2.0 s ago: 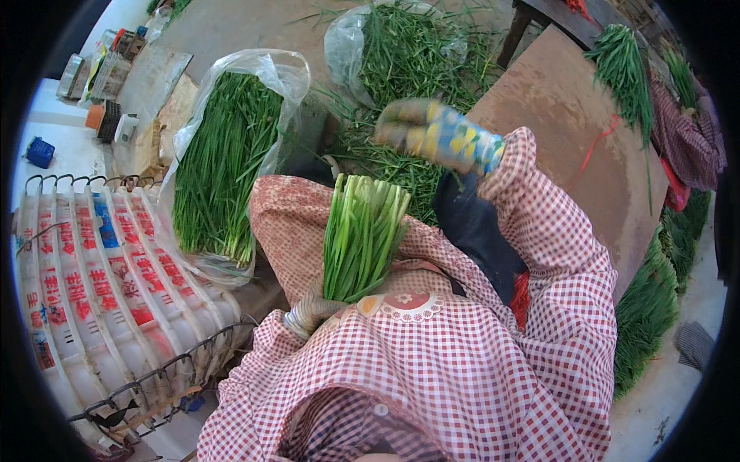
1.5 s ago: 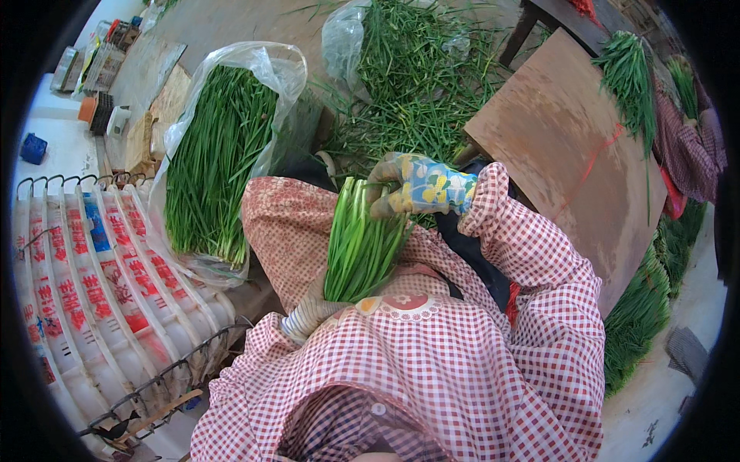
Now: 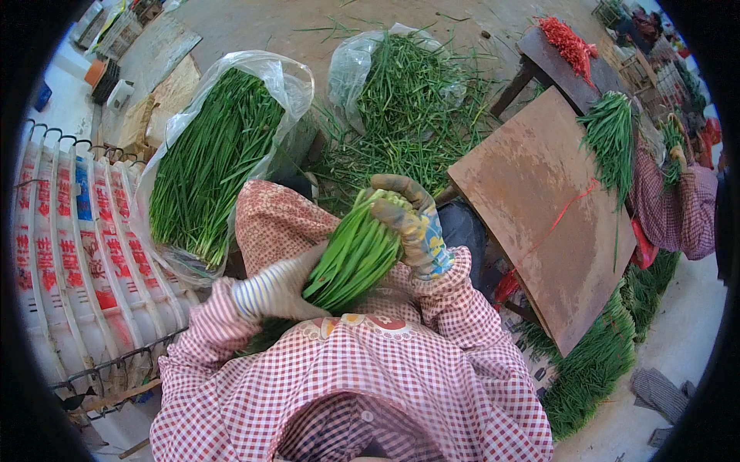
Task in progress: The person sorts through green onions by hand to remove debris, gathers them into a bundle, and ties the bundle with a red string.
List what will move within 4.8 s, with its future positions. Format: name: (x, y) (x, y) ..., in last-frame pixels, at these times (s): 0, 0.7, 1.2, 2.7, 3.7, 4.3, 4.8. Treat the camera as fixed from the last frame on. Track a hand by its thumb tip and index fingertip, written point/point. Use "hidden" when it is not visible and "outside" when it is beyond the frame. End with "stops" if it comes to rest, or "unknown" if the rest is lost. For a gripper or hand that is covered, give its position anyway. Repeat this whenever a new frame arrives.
bunch of green onions: (353, 254) (351, 245) (406, 77) (557, 142) hidden hidden hidden
left hand: (338, 291)/(352, 245) (375, 251)/(366, 175) (413, 280)/(447, 219) (521, 102)/(523, 98) (270, 236)/(263, 221) (223, 267)/(226, 242) (245, 299)/(248, 293)
right hand: (377, 207)/(375, 178) (394, 168)/(401, 151) (426, 9)/outside (576, 241)/(590, 200) (378, 120)/(364, 87) (258, 199)/(241, 198) (262, 199)/(242, 188)

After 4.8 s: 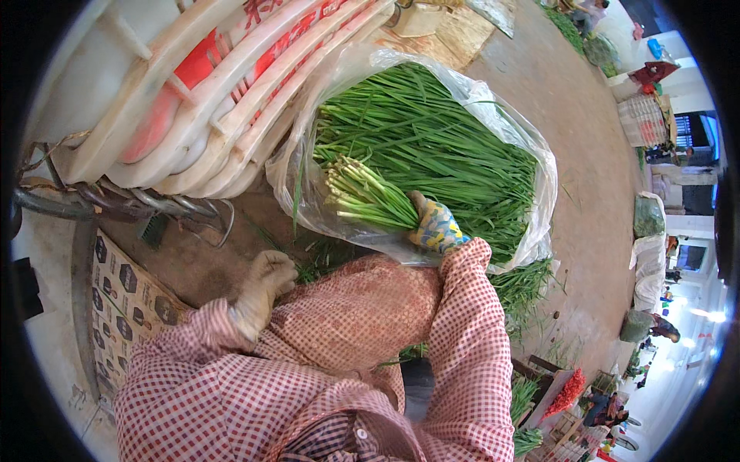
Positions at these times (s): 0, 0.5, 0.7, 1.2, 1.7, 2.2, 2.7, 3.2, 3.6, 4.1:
bunch of green onions: (387, 203) (389, 193) (387, 196) (380, 231) (377, 230) (398, 216) (453, 196) (451, 189) (455, 199) (486, 203)
left hand: (294, 268)/(294, 254) (317, 246)/(334, 226) (317, 261)/(320, 258) (320, 280)/(324, 276) (325, 278)/(328, 273) (318, 278)/(327, 269) (427, 232)/(421, 170) (447, 211)/(444, 168) (448, 200)/(444, 169) (488, 238)/(489, 167)
right hand: (407, 234)/(409, 196) (407, 230)/(406, 199) (408, 228)/(409, 198) (416, 237)/(409, 225) (409, 255)/(402, 231) (430, 258)/(418, 225) (451, 249)/(452, 211) (437, 216)/(480, 138) (464, 186)/(477, 159) (500, 194)/(508, 171)

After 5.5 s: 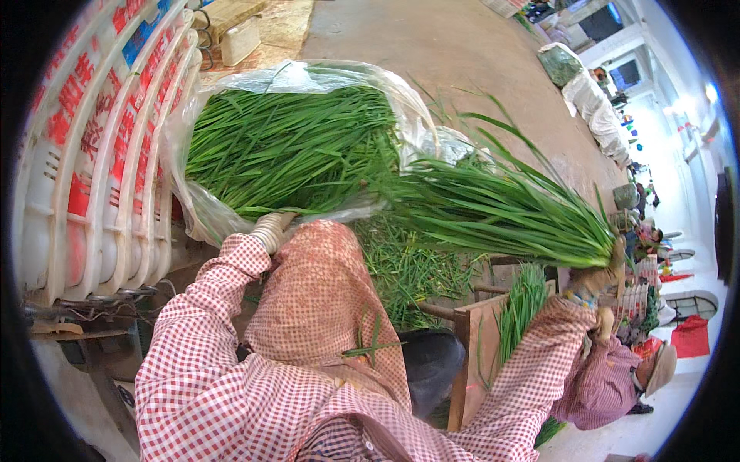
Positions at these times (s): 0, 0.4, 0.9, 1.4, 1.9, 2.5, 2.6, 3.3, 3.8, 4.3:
bunch of green onions: (503, 214) (516, 270) (474, 297) (512, 281) (580, 282) (552, 236) (547, 253) (594, 271) (549, 297) (572, 272)
left hand: (301, 230)/(298, 213) (429, 333)/(434, 317) (439, 271)/(482, 301) (475, 304)/(511, 286) (521, 328)/(548, 316) (495, 304)/(507, 242) (477, 315)/(497, 257) (461, 248)/(472, 237) (474, 280)/(501, 278) (421, 260)/(419, 258)
right hand: (617, 248)/(608, 225) (580, 276)/(588, 276) (396, 381)/(412, 381) (548, 315)/(535, 279) (536, 321)/(554, 294) (547, 258)/(558, 232) (554, 255)/(553, 236) (664, 266)/(657, 265) (623, 288)/(626, 269) (618, 262)/(614, 256)

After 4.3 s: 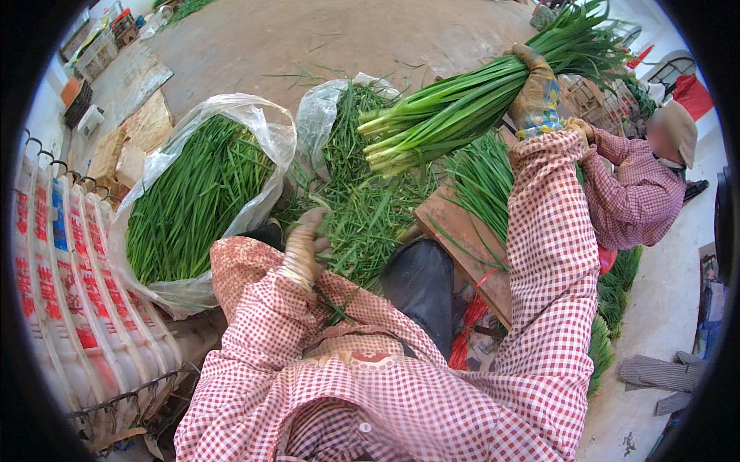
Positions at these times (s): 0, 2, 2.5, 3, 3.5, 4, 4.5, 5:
bunch of green onions: (474, 98) (439, 78) (443, 83) (448, 83) (447, 86) (311, 197) (324, 245) (300, 309)
left hand: (317, 207)/(325, 206) (383, 160)/(396, 170) (385, 175)/(384, 170) (370, 176)/(384, 186) (364, 213)/(366, 214) (313, 173)/(369, 188) (297, 300)/(326, 266) (281, 372)/(307, 323)
right hand: (510, 48)/(503, 47) (432, 65)/(432, 54) (472, 33)/(469, 26) (457, 52)/(444, 47) (455, 63)/(443, 54) (313, 207)/(280, 191) (285, 351)/(265, 343) (349, 289)/(331, 225)

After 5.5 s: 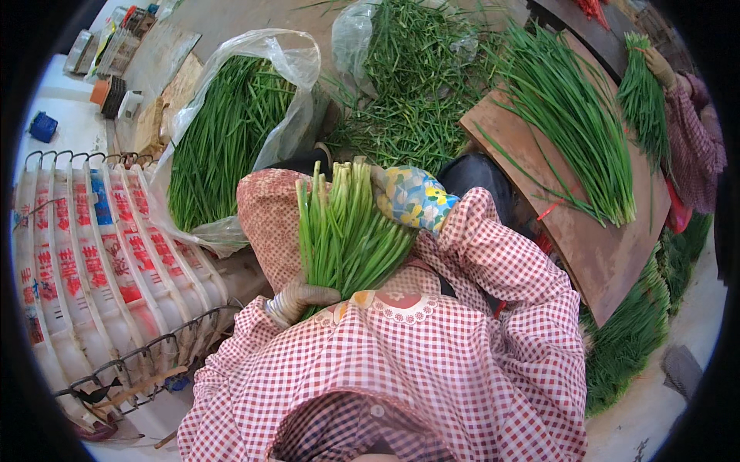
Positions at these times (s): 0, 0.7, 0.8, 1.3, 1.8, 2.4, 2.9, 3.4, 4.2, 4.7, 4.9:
bunch of green onions: (347, 243) (363, 236) (362, 238) (373, 234) (369, 235) (367, 239) (363, 243) (365, 244) (350, 233) (346, 241) (350, 233)
left hand: (338, 301)/(351, 256) (358, 287)/(362, 247) (358, 284)/(363, 246) (364, 274)/(373, 242) (355, 260)/(369, 239) (337, 267)/(349, 244) (333, 265)/(347, 243) (335, 260)/(354, 249) (325, 261)/(351, 234) (314, 261)/(340, 249) (312, 257)/(342, 243)
right hand: (376, 191)/(367, 176) (373, 189)/(357, 175) (378, 205)/(357, 197) (367, 128)/(373, 93) (354, 105)/(348, 107) (375, 195)/(373, 187) (388, 221)/(376, 198) (384, 216)/(380, 206) (411, 119)/(416, 109) (368, 195)/(362, 186) (431, 64)/(434, 44)

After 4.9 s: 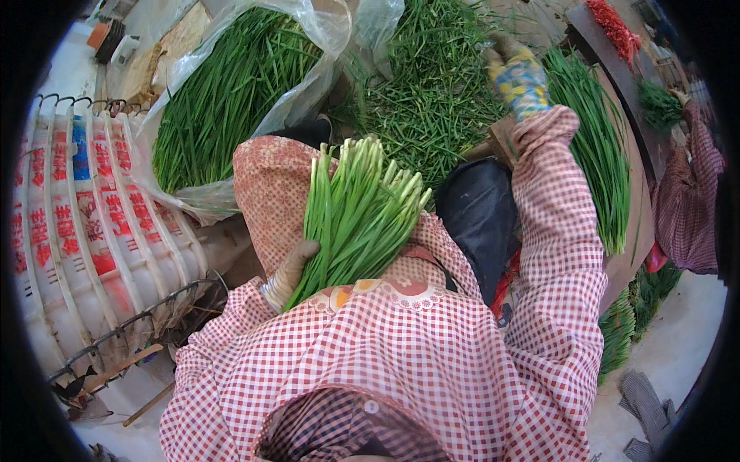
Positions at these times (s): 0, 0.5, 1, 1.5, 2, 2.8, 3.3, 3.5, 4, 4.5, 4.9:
bunch of green onions: (356, 222) (346, 220) (357, 223) (351, 216) (358, 216) (350, 220) (354, 219) (344, 214) (353, 210) (393, 217) (400, 226)
left hand: (316, 244)/(345, 230) (312, 257)/(340, 235) (323, 273)/(341, 233) (320, 277)/(338, 236) (315, 247)/(343, 233) (332, 283)/(346, 236) (337, 285)/(347, 239) (329, 287)/(333, 242) (325, 291)/(335, 232) (359, 242)/(361, 159) (389, 193)/(390, 168)
right hand: (468, 63)/(474, 44) (376, 182)/(373, 169) (349, 138)/(347, 137) (354, 89)/(353, 89) unknown

